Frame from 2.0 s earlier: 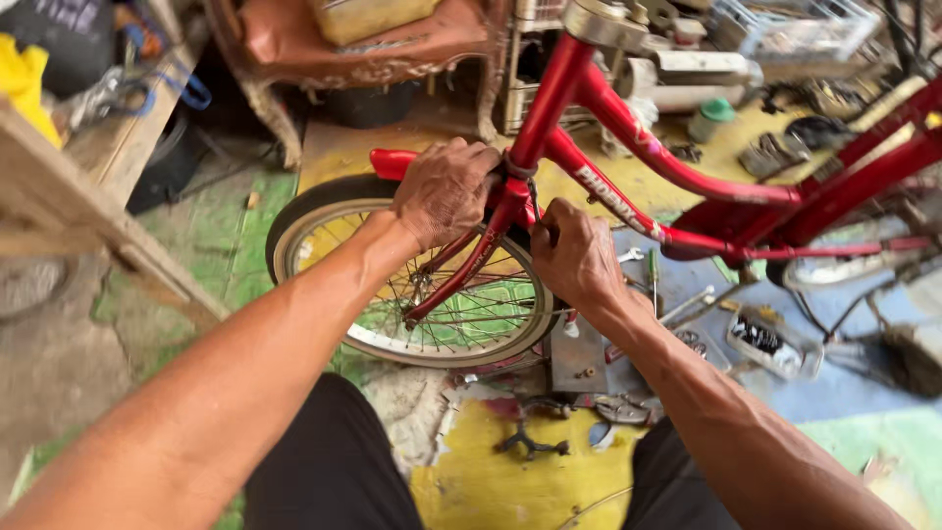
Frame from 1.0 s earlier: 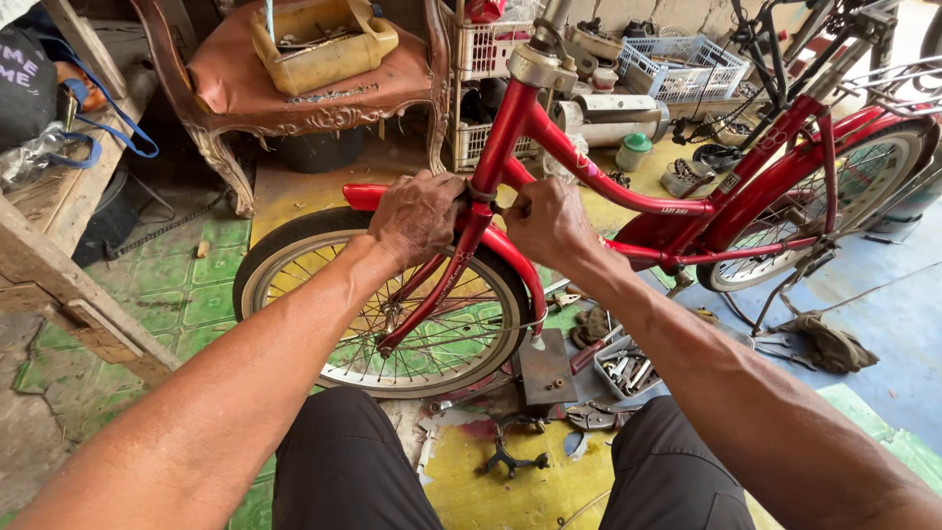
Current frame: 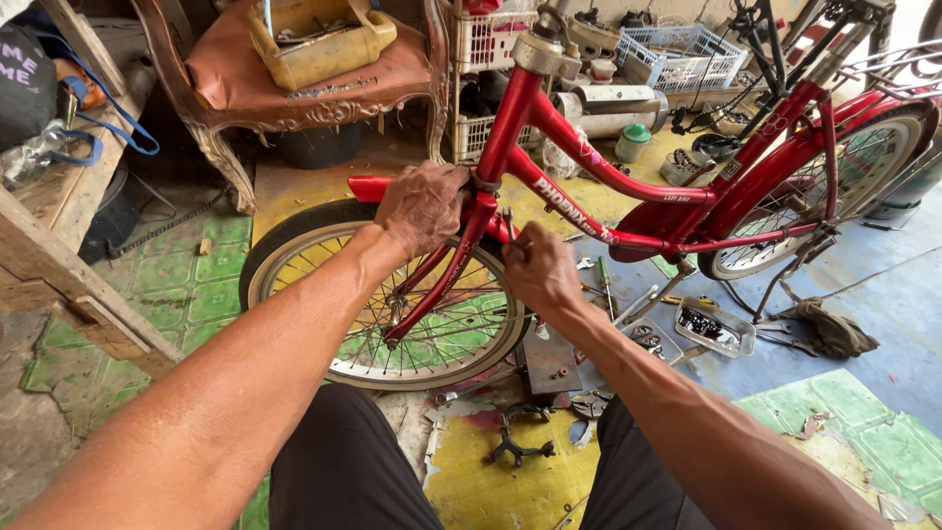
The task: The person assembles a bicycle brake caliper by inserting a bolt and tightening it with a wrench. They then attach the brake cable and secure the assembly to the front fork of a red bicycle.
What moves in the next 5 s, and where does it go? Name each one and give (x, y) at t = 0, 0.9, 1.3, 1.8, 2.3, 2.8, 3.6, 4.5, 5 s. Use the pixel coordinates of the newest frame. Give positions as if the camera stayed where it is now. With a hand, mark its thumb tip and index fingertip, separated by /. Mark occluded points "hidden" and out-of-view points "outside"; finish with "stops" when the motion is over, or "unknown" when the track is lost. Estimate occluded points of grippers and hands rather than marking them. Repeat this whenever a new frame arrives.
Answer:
small silver wrench: (509, 228) (506, 200) (500, 223) (508, 212) (506, 200) (500, 225) (505, 200) (507, 215) (511, 203)
right hand: (514, 243)/(517, 251) (516, 205)/(528, 212) (501, 235)/(509, 238) (522, 227)/(529, 236) (523, 209)/(529, 214) (506, 244)/(512, 248) (522, 206)/(528, 216) (521, 231)/(525, 238) (529, 210)/(539, 227)

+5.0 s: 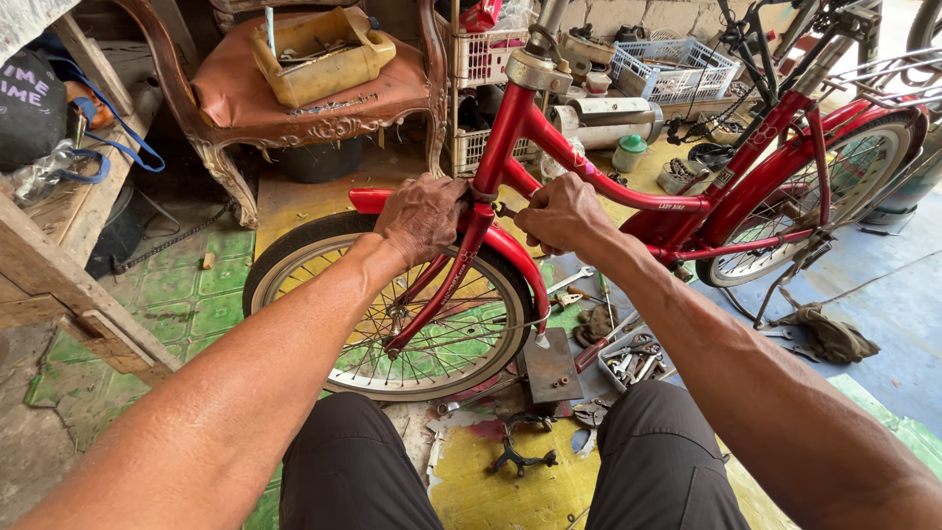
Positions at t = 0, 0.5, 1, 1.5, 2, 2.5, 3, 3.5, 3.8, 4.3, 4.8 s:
small silver wrench: (508, 213) (501, 210) (500, 211) (499, 240) (541, 217) hidden hidden hidden hidden hidden hidden
right hand: (525, 220)/(535, 236) (513, 216)/(526, 231) (513, 217)/(527, 233) (505, 266)/(506, 268) (512, 222)/(509, 232) (500, 203)/(502, 211) (499, 198)/(508, 212) (503, 196)/(503, 208) (498, 199)/(501, 207) (503, 205)/(498, 203) (498, 198)/(496, 205)

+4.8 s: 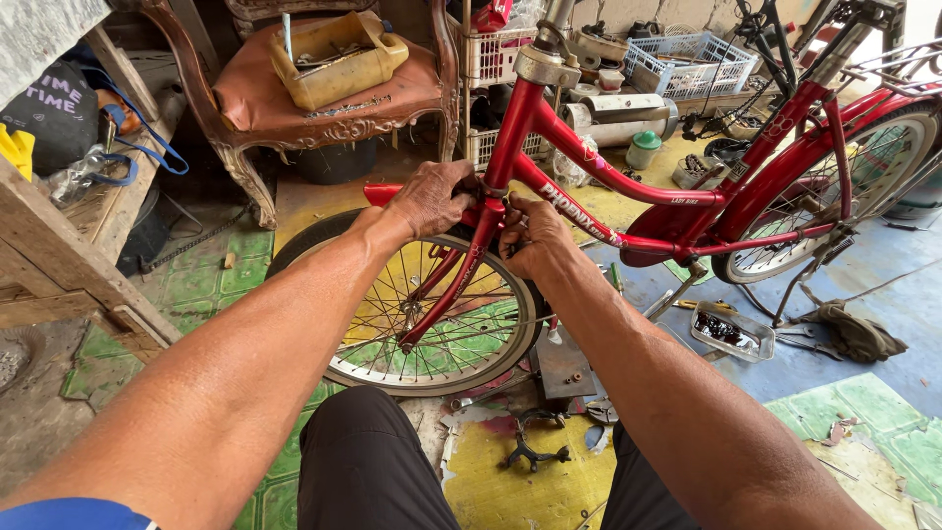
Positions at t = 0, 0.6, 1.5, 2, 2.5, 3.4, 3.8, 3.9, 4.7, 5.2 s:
small silver wrench: hidden hidden hidden hidden (553, 327) (558, 355) stops
right hand: (509, 194)/(507, 201) (512, 199)/(508, 199) (520, 196)/(514, 201) (522, 200)/(517, 205) (563, 290)/(556, 299) (554, 333)/(559, 347) (579, 306)/(590, 322) (589, 253)/(588, 272) (512, 199)/(508, 202) (511, 196)/(506, 200)

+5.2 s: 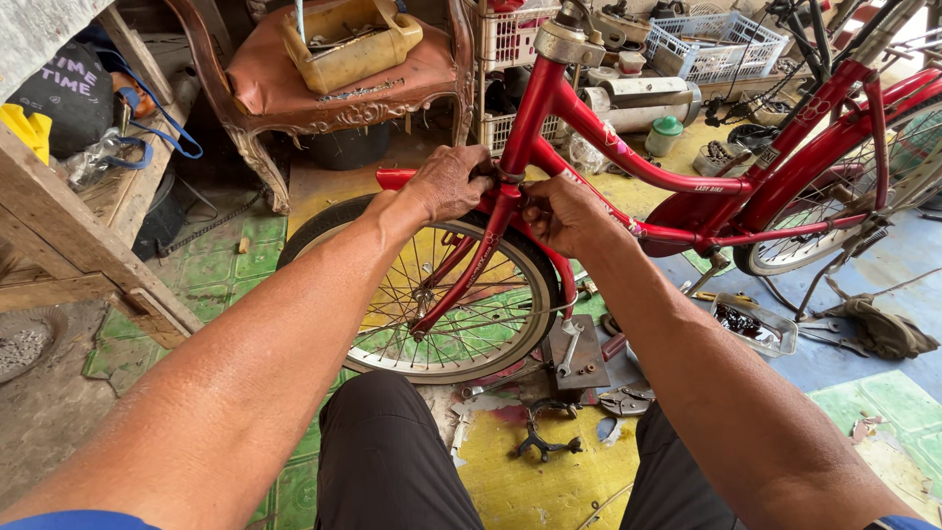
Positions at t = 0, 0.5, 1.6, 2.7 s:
right hand: (524, 184)/(520, 188) (524, 184)/(518, 184) (524, 176)/(513, 170) (526, 179)/(517, 175)

